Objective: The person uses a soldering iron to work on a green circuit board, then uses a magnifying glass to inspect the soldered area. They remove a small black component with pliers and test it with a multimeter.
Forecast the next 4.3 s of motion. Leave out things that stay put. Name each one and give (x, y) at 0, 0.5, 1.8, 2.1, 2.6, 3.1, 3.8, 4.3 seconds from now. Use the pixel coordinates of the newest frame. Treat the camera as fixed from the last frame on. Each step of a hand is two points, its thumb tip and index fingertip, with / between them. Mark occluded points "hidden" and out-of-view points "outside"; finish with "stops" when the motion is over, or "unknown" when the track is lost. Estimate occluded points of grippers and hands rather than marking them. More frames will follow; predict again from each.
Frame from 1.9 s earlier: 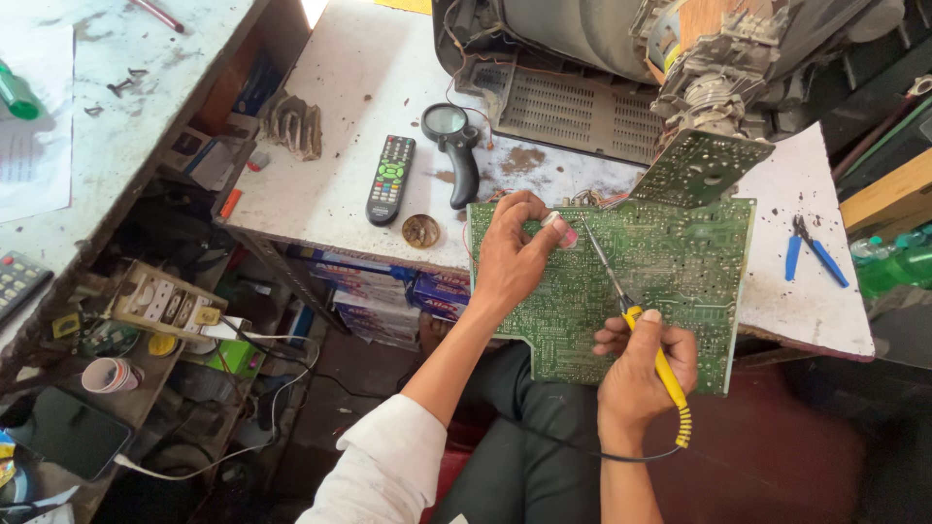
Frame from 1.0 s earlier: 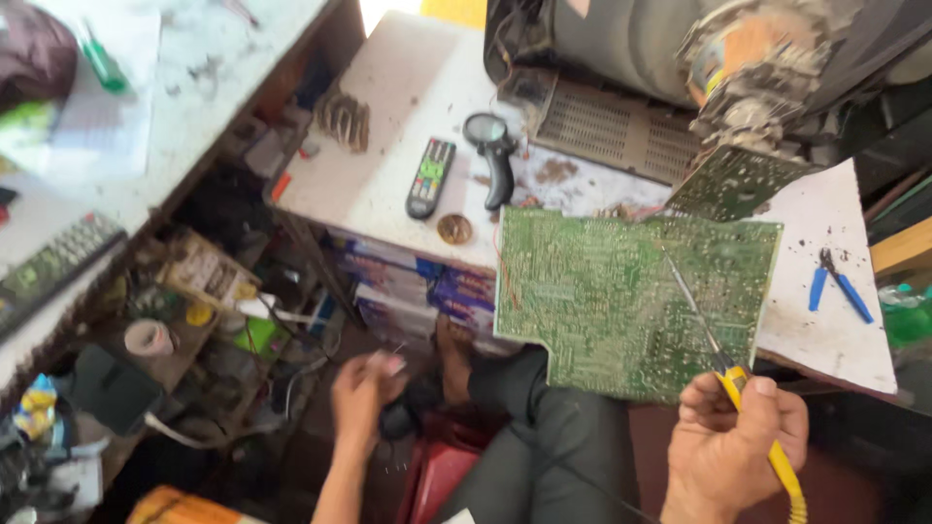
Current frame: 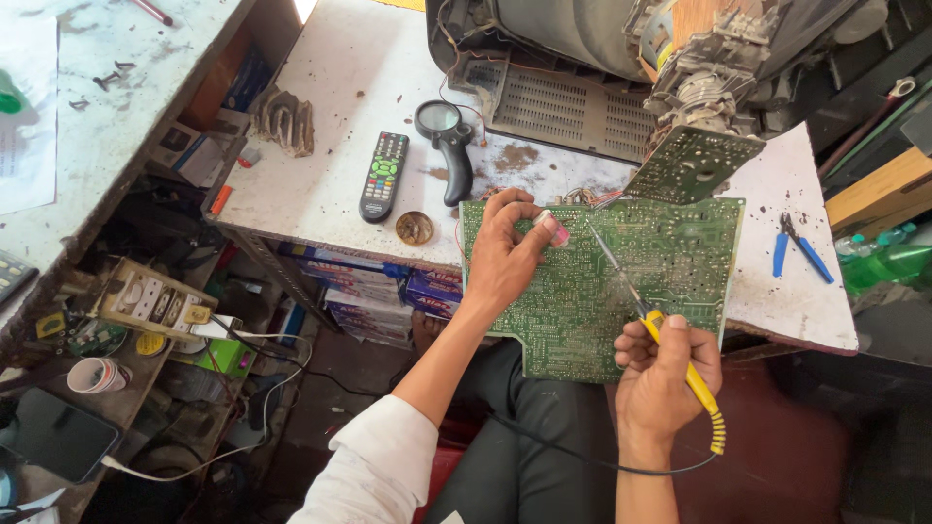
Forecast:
yellow soldering iron: (654, 322) (636, 309) (636, 312) (706, 343) (733, 377) (673, 325) (636, 309) (627, 304)
small pink solder wire spool: (553, 229) (553, 226) (561, 228) (438, 274) (410, 330) (547, 224) stops
left hand: (552, 222)/(542, 218) (552, 218)/(542, 216) (560, 221)/(545, 220) (421, 284)/(422, 260) (403, 340)/(395, 318) (547, 218)/(539, 212) stops
right hand: (680, 319)/(668, 328) (662, 306)/(650, 317) (662, 307)/(648, 322) (741, 351)/(728, 355) (770, 386)/(747, 398) (701, 323)/(685, 332) (661, 303)/(649, 317) (652, 302)/(639, 316)

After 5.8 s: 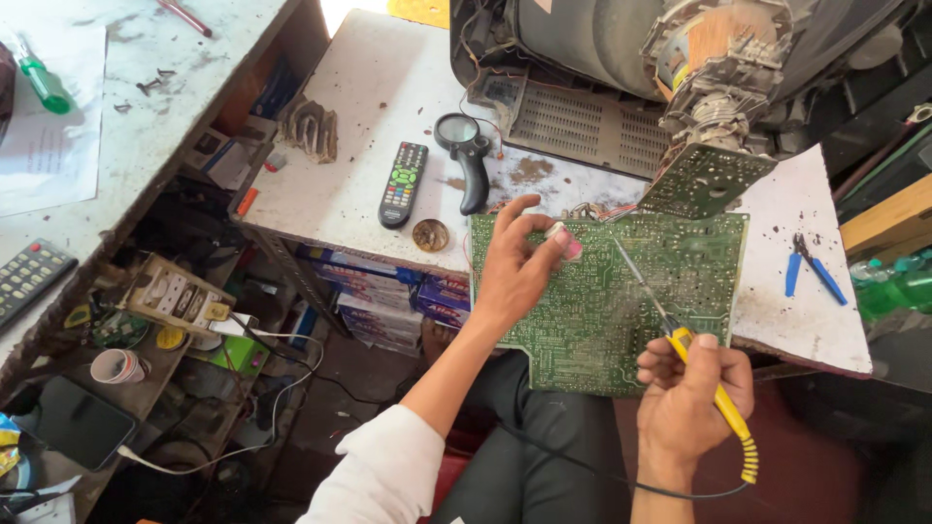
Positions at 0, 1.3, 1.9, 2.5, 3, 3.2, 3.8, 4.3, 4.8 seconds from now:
yellow soldering iron: (680, 341) (617, 323) (614, 323) (706, 388) (778, 407) (772, 408) (809, 415) (792, 381) (798, 444)
large green circuit board: (607, 298) (607, 298) (607, 298) (607, 298) (607, 298) (607, 298) (607, 298) (619, 311) (644, 313)
small pink solder wire spool: (565, 242) (556, 240) (556, 240) (436, 210) (346, 188) (355, 167) (385, 152) stops
left hand: (562, 237)/(554, 228) (556, 234)/(547, 230) (555, 234)/(546, 231) (310, 456)/(290, 457) (358, 179)/(346, 173) (363, 172)/(354, 148) (413, 206)/(395, 179) (504, 270)/(475, 252) (522, 271)/(503, 248)
right hand: (712, 337)/(696, 348) (629, 324)/(626, 335) (628, 323)/(625, 333) (734, 390)/(723, 396) (807, 422)/(786, 421) (803, 423)/(786, 422) (841, 442)/(821, 426) (812, 392)/(797, 392) (826, 480)/(832, 457)

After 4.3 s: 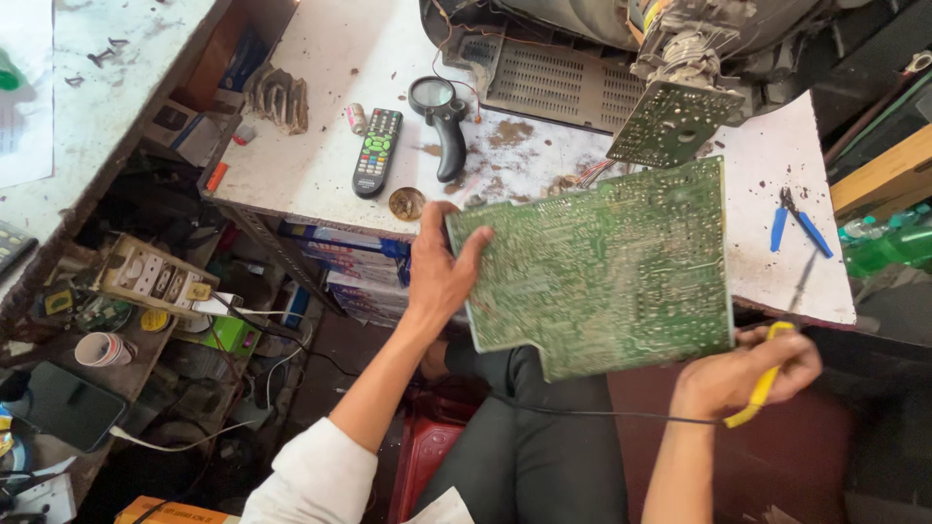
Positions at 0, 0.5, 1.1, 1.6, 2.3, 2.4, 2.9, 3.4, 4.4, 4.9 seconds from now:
yellow soldering iron: (781, 332) (782, 393) (621, 328) (597, 322) (572, 325) (560, 327) (556, 327) (555, 327) (572, 336) (603, 392)
large green circuit board: (600, 269) (624, 270) (618, 270) (616, 269) (617, 267) (618, 267) (622, 272) (620, 272) (629, 271) (629, 293)
left hand: (484, 235)/(453, 218) (502, 235)/(481, 212) (561, 220)/(564, 210) (567, 209)/(562, 214) (568, 207)/(565, 212) (568, 208)/(565, 212) (567, 208)/(562, 214) (567, 207)/(557, 215) (572, 210)/(554, 220) (575, 246)/(583, 254)
right hand: (799, 341)/(785, 342) (809, 426)/(816, 404) (623, 333)/(630, 323) (587, 331)/(598, 319) (556, 331)/(561, 319) (545, 331)/(547, 318) (541, 332)/(539, 321) (540, 333)/(536, 321) (555, 339)/(559, 327) (593, 393)/(610, 385)

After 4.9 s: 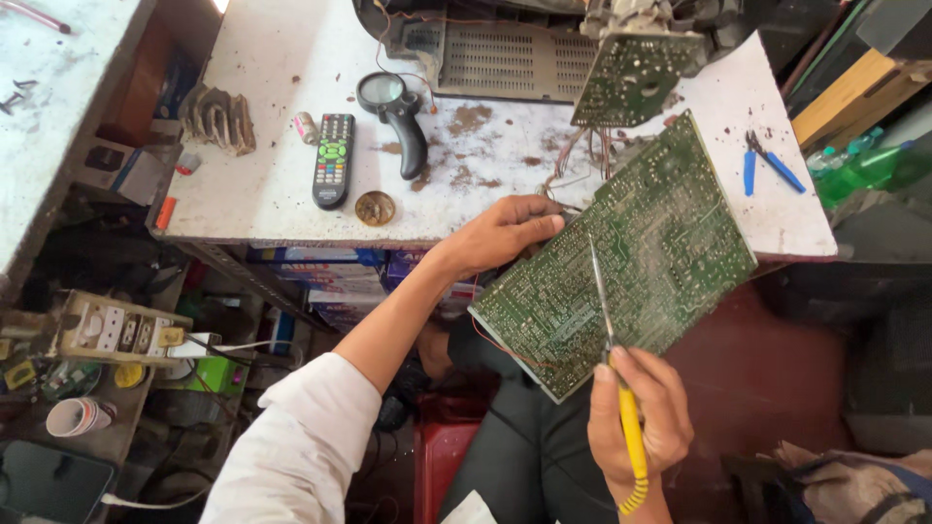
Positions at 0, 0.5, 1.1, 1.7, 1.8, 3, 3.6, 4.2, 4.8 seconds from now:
yellow soldering iron: (616, 361) (600, 359) (598, 357) (597, 356) (596, 356) (582, 363) (580, 362) (592, 367) (611, 366)
large green circuit board: (622, 259) (627, 264) (627, 264) (626, 267) (626, 268) (629, 270) stops
left hand: (560, 222)/(568, 230) (565, 228)/(563, 243) (568, 230)/(566, 244) (568, 229)/(562, 248) (569, 230)/(563, 248) (572, 233)/(566, 246) stops
right hand: (606, 364)/(622, 353) (581, 364)/(594, 351) (580, 367)/(591, 352) (578, 368)/(589, 353) (576, 368)/(588, 353) (561, 372)/(566, 361) (559, 372)/(564, 361) (573, 370)/(573, 363) (591, 370)/(603, 361)

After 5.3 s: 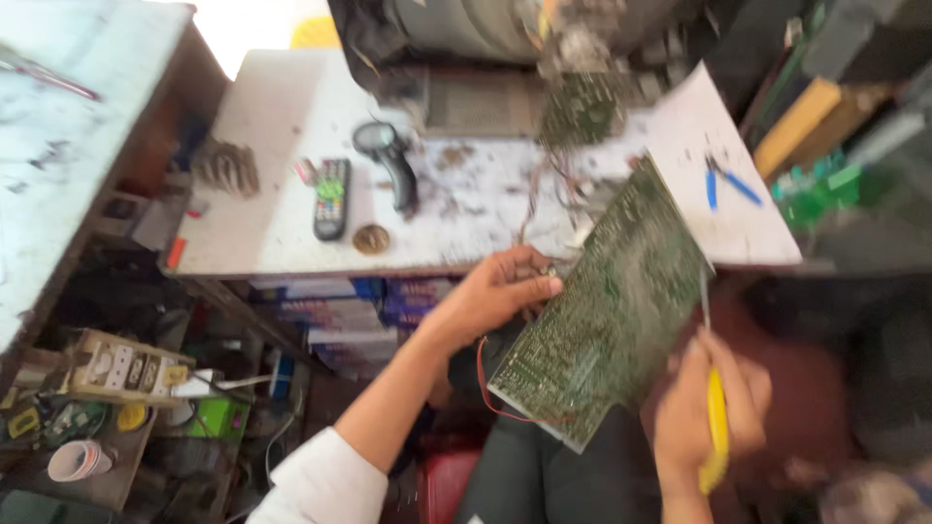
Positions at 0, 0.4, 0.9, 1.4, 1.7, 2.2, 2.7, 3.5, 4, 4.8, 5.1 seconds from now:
yellow soldering iron: (712, 364) (686, 336) (603, 319) (598, 310) (600, 306) (805, 288) (665, 252) (620, 241) (624, 239) (624, 236) (633, 242)
large green circuit board: (612, 303) (601, 267) (593, 255) (589, 253) (588, 253) (573, 255) (552, 261) (540, 264) stops
left hand: (558, 273)/(554, 269) (536, 235)/(543, 236) (526, 224)/(538, 222) (523, 224)/(537, 224) (520, 223)/(533, 218) (497, 239)/(495, 219) (458, 253)/(458, 243) (440, 252)/(456, 253) (443, 254)/(460, 253) (448, 253)/(460, 241) (448, 253)/(460, 242)
right hand: (693, 324)/(701, 312) (713, 335)/(700, 323) (610, 318)/(611, 306) (601, 306)/(603, 292) (608, 300)/(608, 287) (816, 278)/(796, 295) (681, 239)/(666, 252) (626, 225)/(626, 239) (630, 221)/(632, 236) (631, 220)/(633, 231) (641, 227)/(645, 239)

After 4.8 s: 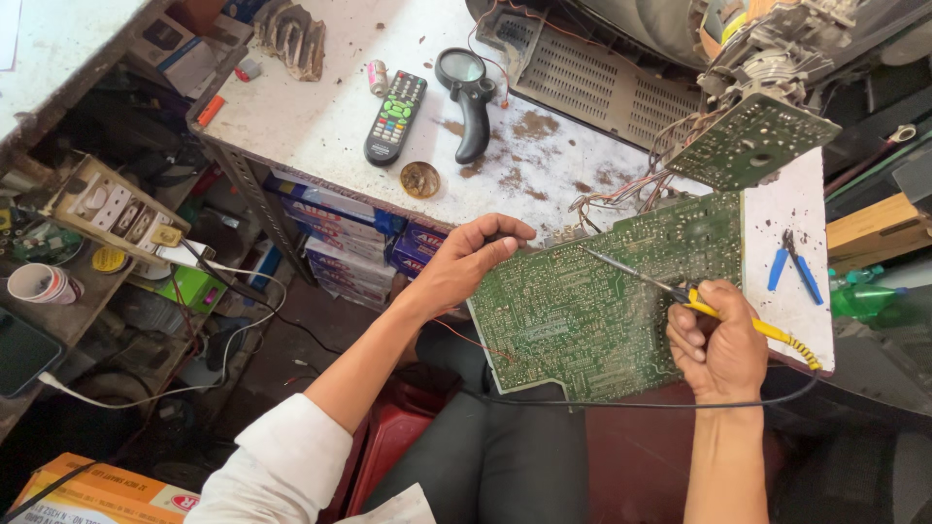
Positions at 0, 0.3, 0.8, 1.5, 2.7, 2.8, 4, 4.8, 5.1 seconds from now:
yellow soldering iron: (695, 300) (702, 311) (654, 334) (631, 348) (567, 397) (558, 398) (566, 448) (623, 434) (645, 416)
large green circuit board: (609, 300) (610, 298) (611, 295) (614, 298) (634, 311) (638, 310) (662, 363) (660, 342) (641, 321)
left hand: (515, 246)/(531, 239) (515, 246)/(530, 240) (517, 244)/(530, 242) (519, 248)/(535, 247) (538, 271)/(549, 269) (539, 274)/(549, 270) (560, 329)/(564, 322) (560, 300)/(564, 292) (551, 257)/(548, 252)
right hand: (709, 288)/(706, 299) (718, 300)/(716, 313) (674, 325)/(664, 336) (649, 344)/(640, 348) (552, 396)/(566, 388) (543, 396)/(555, 388) (552, 436)/(567, 448) (623, 437)/(629, 424) (659, 420)/(661, 414)

